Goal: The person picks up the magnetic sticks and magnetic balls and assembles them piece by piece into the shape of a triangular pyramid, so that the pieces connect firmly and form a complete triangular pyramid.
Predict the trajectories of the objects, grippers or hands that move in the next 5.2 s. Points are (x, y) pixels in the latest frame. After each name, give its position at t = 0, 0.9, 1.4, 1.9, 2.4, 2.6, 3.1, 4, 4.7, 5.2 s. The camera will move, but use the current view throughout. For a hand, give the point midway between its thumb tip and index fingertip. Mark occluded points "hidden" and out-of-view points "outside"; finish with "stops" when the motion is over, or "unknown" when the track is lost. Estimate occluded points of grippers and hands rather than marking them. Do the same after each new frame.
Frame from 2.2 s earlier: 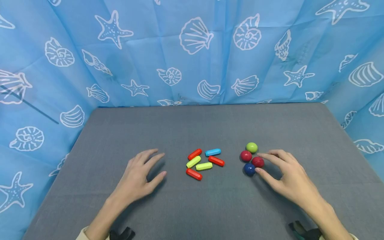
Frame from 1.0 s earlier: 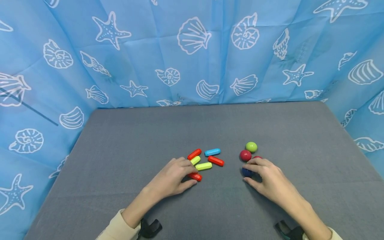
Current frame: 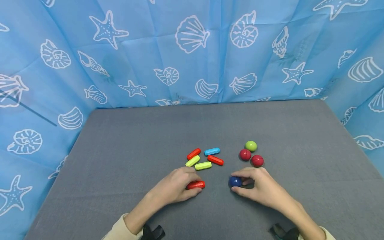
red magnetic stick: (196, 185) (200, 188) (199, 189) (199, 190) (197, 204) (196, 205) (203, 200) (203, 195) (203, 185) (204, 182)
dark blue magnetic ball: (235, 182) (217, 185) (213, 186) (206, 183) (198, 185) (195, 185) (190, 189) (187, 191) (187, 185) (188, 183)
red magnetic ball: (257, 161) (257, 161) (257, 161) (257, 161) (257, 161) (257, 161) (257, 161) (256, 170) (236, 175) (224, 176)
left hand: (205, 188) (210, 190) (213, 190) (214, 187) (206, 188) (205, 188) (199, 195) (201, 197) (200, 189) (202, 186)
right hand: (235, 183) (217, 186) (213, 187) (226, 181) (255, 166) (259, 163) (260, 163) (255, 171) (236, 176) (224, 177)

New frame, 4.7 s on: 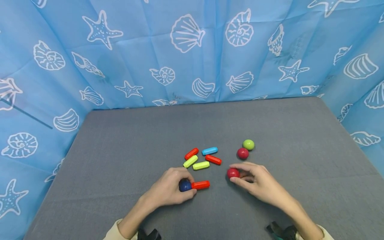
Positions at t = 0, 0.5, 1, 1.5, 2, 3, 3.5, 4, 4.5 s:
red magnetic stick: (201, 185) (202, 181) (202, 181) (200, 182) (197, 186) (190, 197) (192, 197) (200, 198) (203, 198)
dark blue magnetic ball: (185, 185) (185, 183) (186, 183) (184, 184) (185, 193) (186, 212) (196, 214) (211, 213) (214, 212)
red magnetic ball: (233, 174) (221, 175) (217, 178) (214, 177) (209, 179) (194, 178) (189, 179) (190, 185) (193, 185)
red magnetic stick: (214, 159) (214, 159) (214, 159) (214, 159) (214, 159) (214, 159) (215, 161) (222, 166) (218, 173)
left hand: (198, 189) (200, 186) (200, 186) (200, 186) (208, 185) (201, 180) (199, 181) (198, 189) (201, 188)
right hand: (234, 175) (222, 176) (217, 179) (214, 178) (210, 180) (220, 164) (222, 163) (224, 169) (220, 176)

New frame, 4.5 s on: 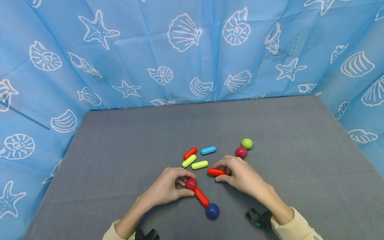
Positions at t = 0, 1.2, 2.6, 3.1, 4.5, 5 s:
red magnetic stick: (202, 197) (203, 197) (196, 199) (197, 196) (203, 189) (204, 190)
dark blue magnetic ball: (212, 211) (216, 210) (211, 205) (213, 201) (218, 192) (219, 193)
red magnetic ball: (191, 184) (191, 186) (182, 193) (183, 190) (188, 186) (189, 187)
red magnetic stick: (217, 172) (205, 181) (193, 183) (193, 180) (197, 174) (197, 175)
yellow magnetic stick: (200, 165) (200, 165) (201, 165) (215, 169) (211, 174) (211, 175)
left hand: (199, 187) (200, 189) (191, 197) (193, 194) (198, 190) (198, 190)
right hand: (218, 175) (207, 184) (207, 167) (217, 172) (211, 179) (212, 182)

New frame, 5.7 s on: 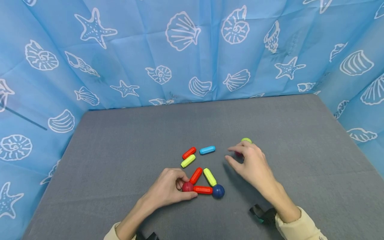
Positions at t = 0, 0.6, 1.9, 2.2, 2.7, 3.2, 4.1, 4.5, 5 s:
dark blue magnetic ball: (218, 191) (218, 192) (219, 198) (220, 198) (220, 199) (220, 199) (217, 195) stops
yellow magnetic stick: (210, 177) (210, 178) (213, 181) (214, 182) (215, 182) (215, 183) (210, 180) stops
red magnetic ball: (240, 152) (240, 152) (227, 162) (222, 163) (213, 164) (211, 166) (204, 166) stops
light blue magnetic stick: (207, 150) (207, 150) (207, 150) (207, 150) (207, 150) (207, 150) (207, 150) (207, 150) (216, 158)
right hand: (231, 155) (242, 155) (229, 163) (224, 163) (214, 165) (212, 168) (214, 158) (209, 152) (218, 160)

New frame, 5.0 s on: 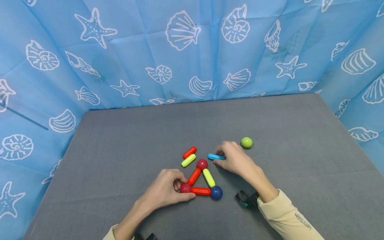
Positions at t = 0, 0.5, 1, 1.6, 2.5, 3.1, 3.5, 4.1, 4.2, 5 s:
red magnetic stick: (201, 191) (202, 190) (202, 191) (202, 190) (201, 190) (195, 199) (185, 207) (180, 208) (179, 206) (176, 195)
dark blue magnetic ball: (216, 193) (218, 191) (217, 192) (219, 191) (221, 189) (211, 202) (200, 210) (194, 219) (192, 219) (183, 211)
red magnetic ball: (185, 189) (187, 187) (187, 187) (187, 187) (187, 188) (180, 196) (169, 203) (168, 198) (168, 194) (171, 179)
red magnetic stick: (194, 176) (196, 175) (196, 175) (196, 175) (196, 176) (189, 184) (179, 190) (182, 190) (183, 188) (185, 181)
yellow magnetic stick: (209, 178) (210, 177) (209, 177) (209, 174) (208, 173) (204, 184) (194, 191) (195, 199) (195, 199) (194, 193)
red magnetic ball: (202, 165) (203, 163) (203, 163) (203, 163) (203, 164) (198, 171) (188, 177) (195, 182) (196, 183) (200, 181)
light blue magnetic stick: (216, 157) (215, 157) (214, 171) (213, 182) (210, 182) (204, 192) (193, 200) (189, 207) (187, 205) (188, 199)
yellow magnetic stick: (189, 160) (189, 160) (189, 160) (189, 160) (189, 160) (189, 160) (189, 160) (196, 162) (200, 162) (205, 161)
left hand: (195, 192) (196, 191) (196, 191) (196, 191) (196, 192) (190, 200) (179, 207) (179, 201) (179, 195) (183, 187)
right hand: (218, 159) (218, 160) (217, 175) (216, 187) (212, 187) (207, 160) (196, 160) (200, 165) (203, 165) (208, 164)

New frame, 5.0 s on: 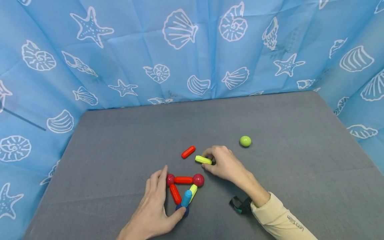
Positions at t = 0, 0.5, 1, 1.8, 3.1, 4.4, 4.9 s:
red magnetic stick: (175, 194) (176, 192) (176, 170) (175, 170) (175, 169) (181, 172) (185, 174)
dark blue magnetic ball: (182, 210) (179, 208) (169, 186) (168, 187) (168, 188) (167, 187) (169, 175)
red magnetic ball: (170, 179) (173, 177) (178, 158) (178, 160) (178, 160) (189, 165) (198, 173)
red magnetic stick: (184, 180) (186, 180) (187, 166) (187, 168) (185, 166) (193, 178) (192, 186)
yellow magnetic stick: (193, 192) (193, 193) (186, 180) (185, 183) (185, 184) (182, 191) (175, 188)
red magnetic ball: (199, 180) (200, 182) (198, 178) (199, 180) (198, 180) (198, 195) (183, 203)
light blue magnetic stick: (187, 198) (186, 199) (177, 180) (175, 178) (174, 178) (175, 180) (176, 175)
yellow magnetic stick: (203, 160) (202, 161) (197, 166) (195, 172) (189, 174) (190, 185) (183, 189)
red magnetic stick: (188, 152) (188, 152) (188, 152) (188, 152) (188, 152) (200, 161) (213, 158)
left hand: (182, 187) (187, 187) (181, 183) (180, 186) (180, 183) (181, 183) (170, 175)
right hand: (207, 163) (205, 164) (201, 169) (198, 177) (191, 166) (197, 162) (212, 160)

